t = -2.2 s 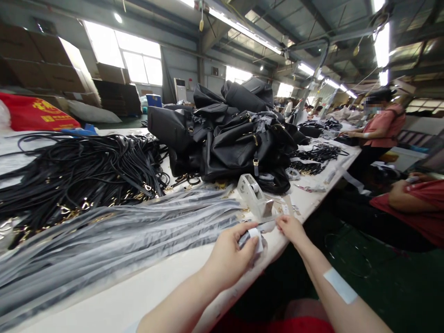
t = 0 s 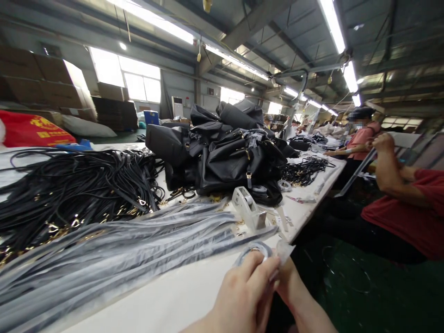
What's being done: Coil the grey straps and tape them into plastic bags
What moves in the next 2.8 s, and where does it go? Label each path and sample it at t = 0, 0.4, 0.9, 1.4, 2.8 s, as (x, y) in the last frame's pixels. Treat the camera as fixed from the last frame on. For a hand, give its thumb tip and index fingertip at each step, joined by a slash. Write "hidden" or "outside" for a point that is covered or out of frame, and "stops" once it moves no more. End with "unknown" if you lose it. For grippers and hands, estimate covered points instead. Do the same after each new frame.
grey strap in clear plastic sleeve: (255, 256) (267, 260) (275, 267) (270, 268) hidden
left hand: (269, 287)/(281, 263) (270, 281)/(281, 261) (271, 281)/(280, 265) (269, 279)/(280, 264) (255, 251)/(253, 238)

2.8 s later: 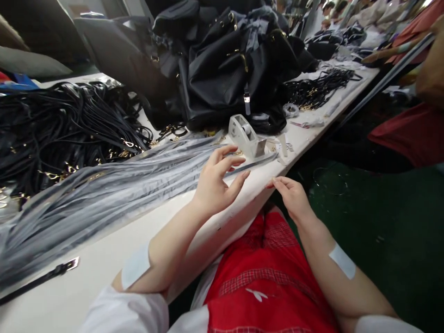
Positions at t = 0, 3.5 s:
left hand: (248, 175)/(247, 164) (242, 189)/(242, 173)
right hand: (271, 180)/(266, 188) (299, 216)/(290, 211)

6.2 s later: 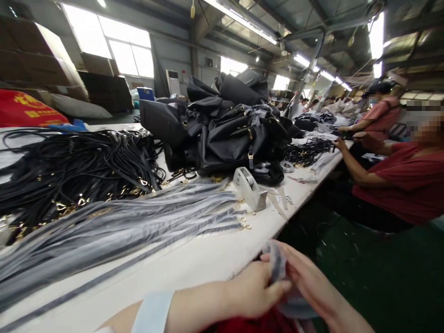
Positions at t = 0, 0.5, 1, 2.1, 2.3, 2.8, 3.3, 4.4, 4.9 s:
grey strap in clear plastic sleeve: (279, 270) (274, 257) (278, 255) (233, 248) (261, 244) (271, 262) (247, 234) (224, 232) (263, 257)
left hand: (289, 289)/(287, 297) (268, 233)/(273, 249) (263, 225)/(269, 250) (235, 200)/(239, 203) (246, 223)/(245, 230) (270, 241)/(280, 274) (246, 235)/(243, 227) (221, 202)/(232, 204) (268, 234)/(270, 275)
right hand: (288, 248)/(272, 243) (279, 259)/(275, 248) (287, 254)/(282, 261) (237, 300)/(237, 307) unknown

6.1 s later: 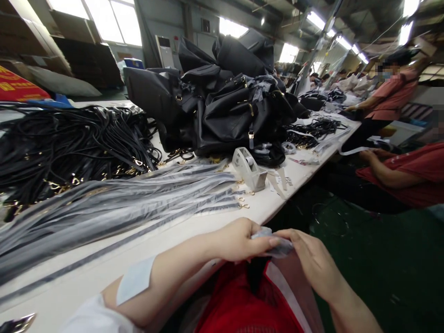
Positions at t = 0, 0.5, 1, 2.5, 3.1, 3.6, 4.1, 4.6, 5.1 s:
grey strap in clear plastic sleeve: (273, 244) (271, 235) (258, 245) (246, 220) (249, 228) (245, 218) (239, 210) (236, 211) (241, 221)
white paper strip: hidden hidden hidden hidden hidden (281, 175) (282, 176) (286, 180) (263, 226)
left hand: (281, 242)/(258, 254) (264, 214)/(273, 253) (255, 198)/(258, 198) (247, 192)/(251, 197) (253, 201)/(257, 204) (248, 201)/(251, 202) (246, 204)/(248, 202) (240, 193)/(242, 194) (248, 201)/(251, 200)
right hand: (288, 234)/(275, 240) (283, 240)/(263, 260) (263, 243)/(264, 250) (280, 223)/(283, 216) (254, 226)/(251, 230) (285, 189)/(284, 189) (280, 187)/(278, 190) (294, 188)/(292, 189) (267, 226)/(274, 236)

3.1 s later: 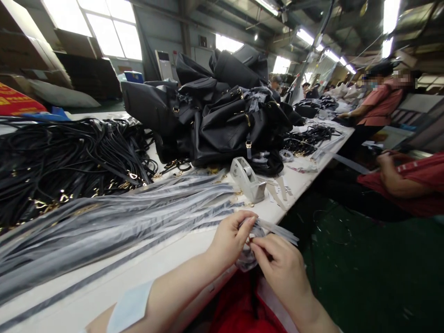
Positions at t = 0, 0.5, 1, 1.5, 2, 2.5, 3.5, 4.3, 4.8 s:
grey strap in clear plastic sleeve: (250, 248) (245, 235) (239, 225) (235, 226) (241, 239) (243, 236) (252, 260) (258, 267) (256, 256)
white paper strip: hidden (281, 186) (282, 186) (286, 191) (265, 245) (265, 246) (262, 242) (262, 229) (261, 231)
left hand: (253, 218)/(257, 220) (247, 216)/(251, 217) (245, 219)/(248, 217) (239, 207)/(241, 208) (248, 216)/(251, 214) (251, 217)/(255, 214) (262, 228)/(262, 247) (264, 228)/(255, 245) (263, 242)/(262, 229)
right hand: (256, 245)/(252, 250) (286, 201)/(285, 200) (280, 197)/(278, 200) (295, 200)/(293, 201) (269, 245)/(276, 256) (266, 244)/(276, 256) (265, 235)/(268, 241) (257, 224)/(260, 234) (261, 235)/(264, 243)

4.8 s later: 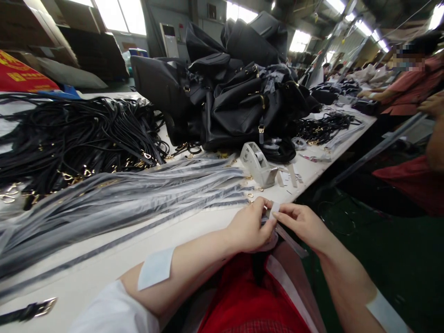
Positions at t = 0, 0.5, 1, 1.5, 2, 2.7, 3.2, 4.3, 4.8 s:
grey strap in clear plastic sleeve: (268, 233) (262, 244) (259, 232) (263, 238) (263, 237) (260, 205) (263, 207) (261, 206) (262, 200)
white paper strip: (274, 212) (271, 226) (266, 215) (271, 221) (270, 220) (262, 199) (265, 201) (262, 199) (261, 194)
left hand: (275, 221)/(274, 211) (279, 228)/(276, 233) (269, 212)/(272, 221) (274, 219)/(283, 225) (273, 218)/(283, 225) (267, 196)/(265, 192) (266, 201)/(267, 193) (266, 201)/(268, 187) (268, 201)/(272, 191)
right hand: (274, 215)/(276, 223) (275, 218)/(271, 224) (281, 214)/(270, 209) unknown

